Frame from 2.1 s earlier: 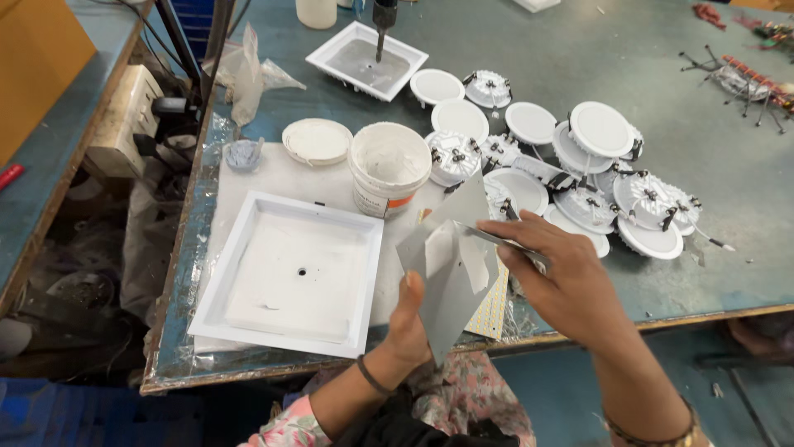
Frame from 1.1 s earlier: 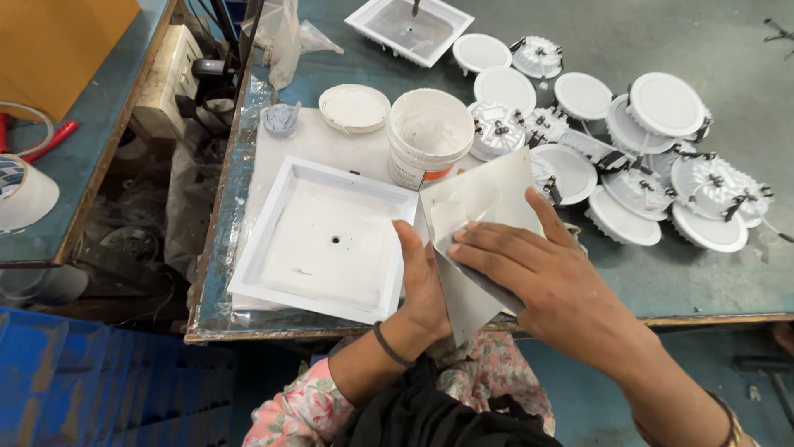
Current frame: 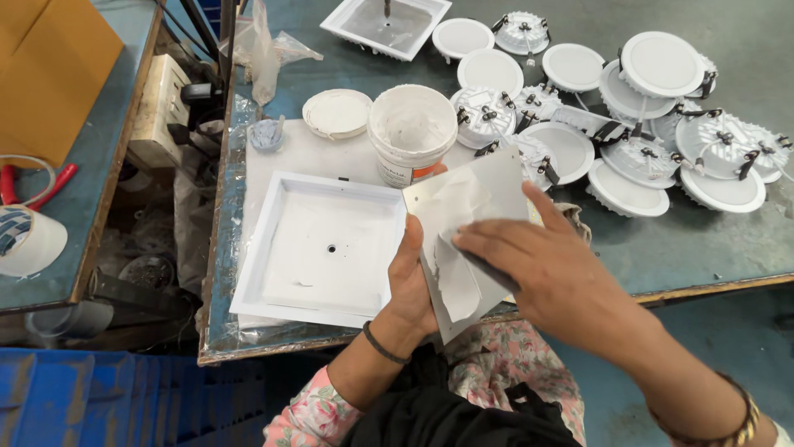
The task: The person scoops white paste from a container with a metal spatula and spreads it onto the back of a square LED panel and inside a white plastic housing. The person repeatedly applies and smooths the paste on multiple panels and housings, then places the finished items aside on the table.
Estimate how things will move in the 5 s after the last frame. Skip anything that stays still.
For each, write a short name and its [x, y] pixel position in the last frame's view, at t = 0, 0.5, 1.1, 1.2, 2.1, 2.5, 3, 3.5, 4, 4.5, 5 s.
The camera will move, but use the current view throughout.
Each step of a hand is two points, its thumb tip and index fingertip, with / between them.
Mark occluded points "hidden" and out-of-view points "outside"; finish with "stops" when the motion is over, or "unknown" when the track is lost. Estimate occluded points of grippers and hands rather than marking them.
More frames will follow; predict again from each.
square LED panel with metal back: [471, 242] [454, 233] [272, 238] [282, 238] [409, 247] [416, 237] [424, 241] [427, 241] [434, 247] [426, 245] [450, 232]
metal spatula: [478, 263] [488, 340] [490, 156] [494, 154] [453, 181] [422, 275] [440, 249] [487, 169] [466, 178] [430, 257] [424, 315]
left hand: [406, 208]/[472, 192] [380, 203]/[441, 173] [203, 284]/[250, 230] [210, 281]/[258, 231] [354, 264]/[393, 196] [354, 266]/[405, 196] [377, 279]/[425, 202] [364, 289]/[405, 197] [395, 315]/[416, 217] [392, 318]/[411, 219] [380, 292]/[458, 240]
right hand: [499, 267]/[460, 237] [499, 365]/[463, 312] [503, 159]/[481, 149] [509, 156]/[487, 147] [460, 191]/[437, 167] [432, 279]/[401, 247] [439, 259]/[417, 230] [482, 178]/[468, 147] [458, 185]/[447, 152] [433, 271]/[417, 233] [441, 324]/[405, 283]

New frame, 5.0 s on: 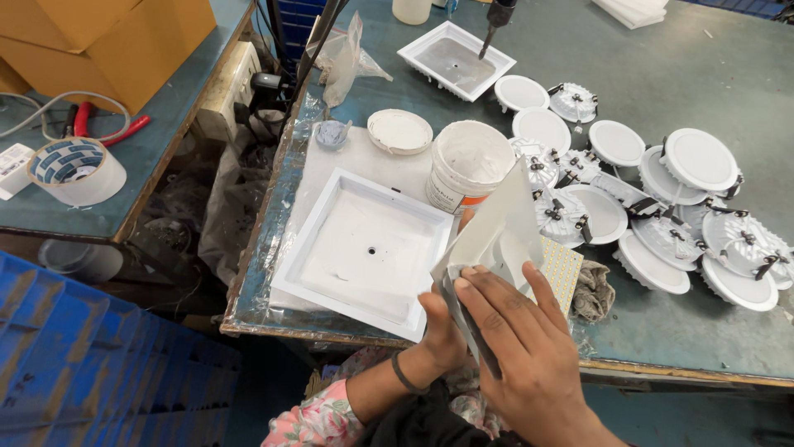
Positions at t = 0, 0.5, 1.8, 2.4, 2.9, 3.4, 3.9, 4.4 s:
square LED panel with metal back: [493, 255] [486, 269] [485, 260] [482, 267] [473, 261] [462, 261] [465, 252] [480, 271]
metal spatula: [471, 317] [482, 288] [501, 390] [484, 297] [507, 384] [504, 275] [527, 343] [524, 261]
left hand: [420, 294]/[493, 266] [414, 258]/[492, 240] [414, 224]/[452, 183] [427, 225]/[467, 188] [394, 216]/[441, 183] [401, 226]/[447, 189] [391, 220]/[433, 183] [408, 232]/[457, 197]
right hand: [481, 331]/[465, 282] [493, 301]/[463, 262] [513, 406]/[480, 360] [517, 318]/[467, 276] [534, 397]/[490, 352] [541, 280]/[495, 252] [551, 354]/[511, 320] [554, 272]/[515, 238]

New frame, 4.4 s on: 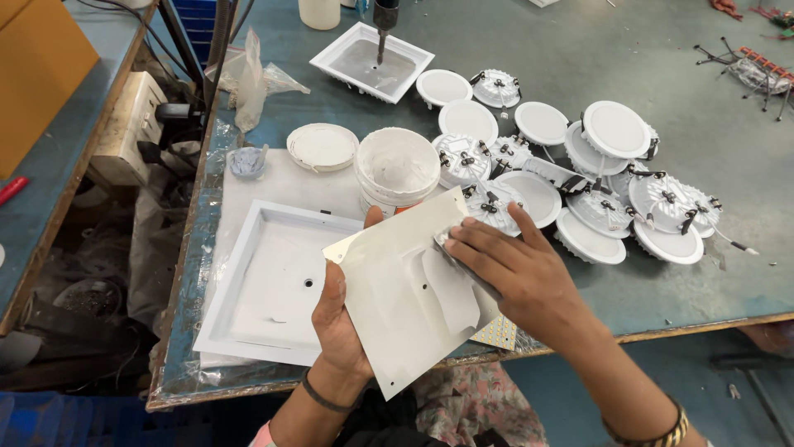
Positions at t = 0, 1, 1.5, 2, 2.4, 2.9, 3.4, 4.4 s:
square LED panel with metal back: [416, 288] [411, 282] [385, 280] [392, 282] [381, 277] [395, 277] [371, 273] [392, 281]
metal spatula: [465, 263] [499, 276] [481, 333] [440, 287] [462, 345] [459, 305] [425, 402] [438, 299]
left hand: [328, 265]/[381, 211] [330, 268]/[374, 211] [285, 267]/[338, 205] [317, 281]/[369, 212] [277, 272]/[328, 202] [339, 367]/[336, 258] [312, 350]/[293, 253] [331, 347]/[339, 245]
right hand: [498, 268]/[450, 243] [517, 280]/[479, 248] [512, 342]/[464, 313] [467, 292]/[426, 263] [480, 353]/[448, 323] [460, 309]/[447, 275] [442, 411]/[418, 369] [458, 311]/[425, 279]

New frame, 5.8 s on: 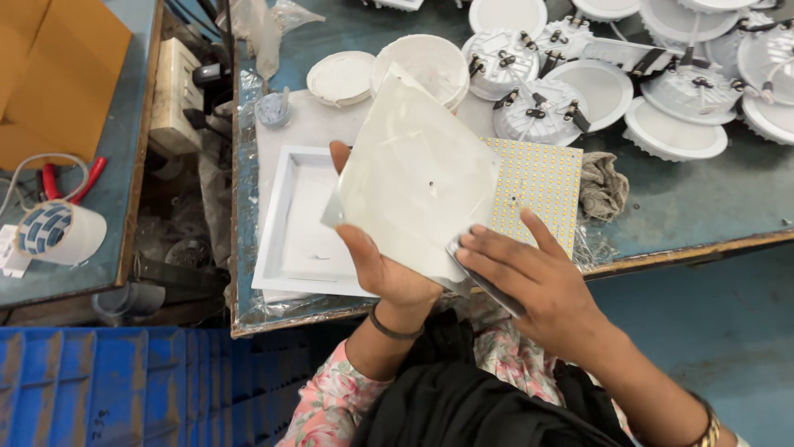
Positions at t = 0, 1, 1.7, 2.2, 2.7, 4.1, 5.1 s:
square LED panel with metal back: [419, 186] [385, 256] [456, 182] [436, 156] [378, 191] [319, 212] [363, 218]
metal spatula: [484, 279] hidden hidden hidden hidden [472, 230] [553, 260]
square white housing with white-coated interior: [301, 223] [301, 223] [301, 223] [301, 223] [301, 223] [301, 223] [360, 219]
left hand: [338, 225]/[342, 144] [270, 252]/[356, 182] [380, 225]/[387, 206] [358, 237]/[315, 152] [278, 245]/[275, 198] [271, 241]/[249, 178] [342, 290]/[362, 247]

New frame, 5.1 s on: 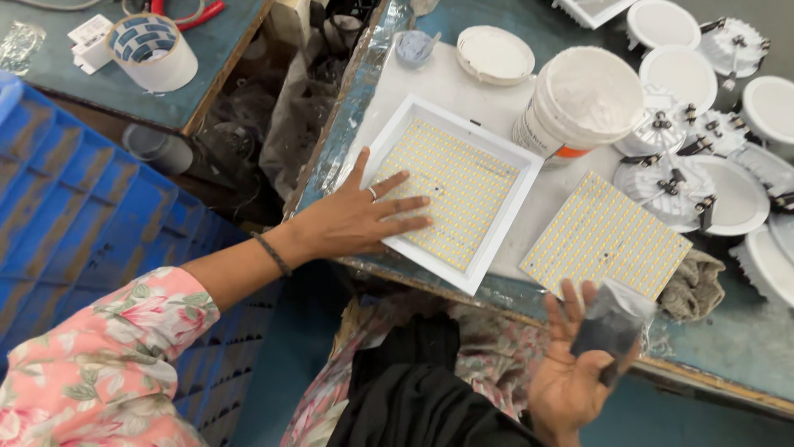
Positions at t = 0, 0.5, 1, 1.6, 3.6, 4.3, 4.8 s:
square LED panel with metal back: [440, 192] [477, 233] hidden hidden hidden hidden hidden
metal spatula: [610, 329] [793, 391] outside outside outside [772, 52] [685, 50]
square white housing with white-coated interior: [440, 192] [467, 229] hidden hidden hidden hidden hidden
square white housing with bare metal interior: [593, 9] [593, 9] [593, 9] [593, 9] outside [418, 203] [418, 196]
left hand: [384, 247]/[427, 219] [409, 288]/[406, 257] unknown
right hand: [606, 359]/[637, 317] [772, 414]/outside outside outside outside [785, 57]/outside [709, 52]/[688, 27]

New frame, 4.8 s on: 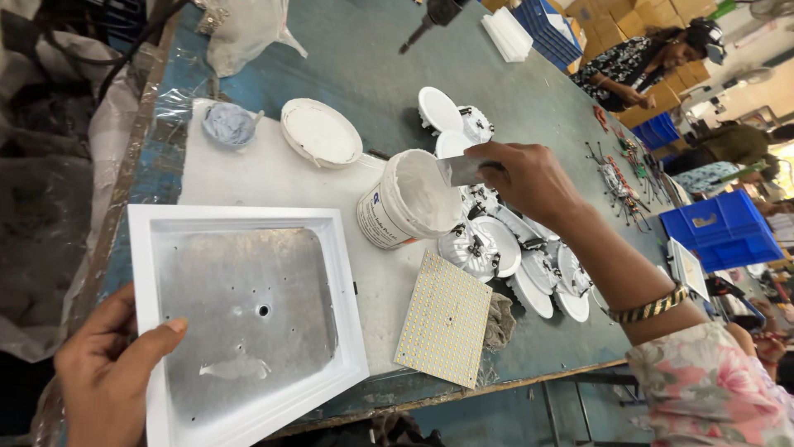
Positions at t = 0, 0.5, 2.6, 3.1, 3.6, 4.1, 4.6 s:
metal spatula: [469, 169] [477, 187] hidden [456, 211] [448, 207] [452, 194] [454, 200]
square white housing with bare metal interior: [246, 317] [252, 322] [273, 330] [305, 330] [298, 329] [300, 324] [288, 326]
left hand: [177, 329]/[162, 285] [171, 343]/[159, 297] [159, 345]/[164, 317] [204, 344]/[171, 290] [195, 349]/[163, 294] [200, 326]/[162, 267] [214, 316]/[179, 262]
right hand: [483, 173]/[469, 153] [489, 186]/[476, 170] unknown

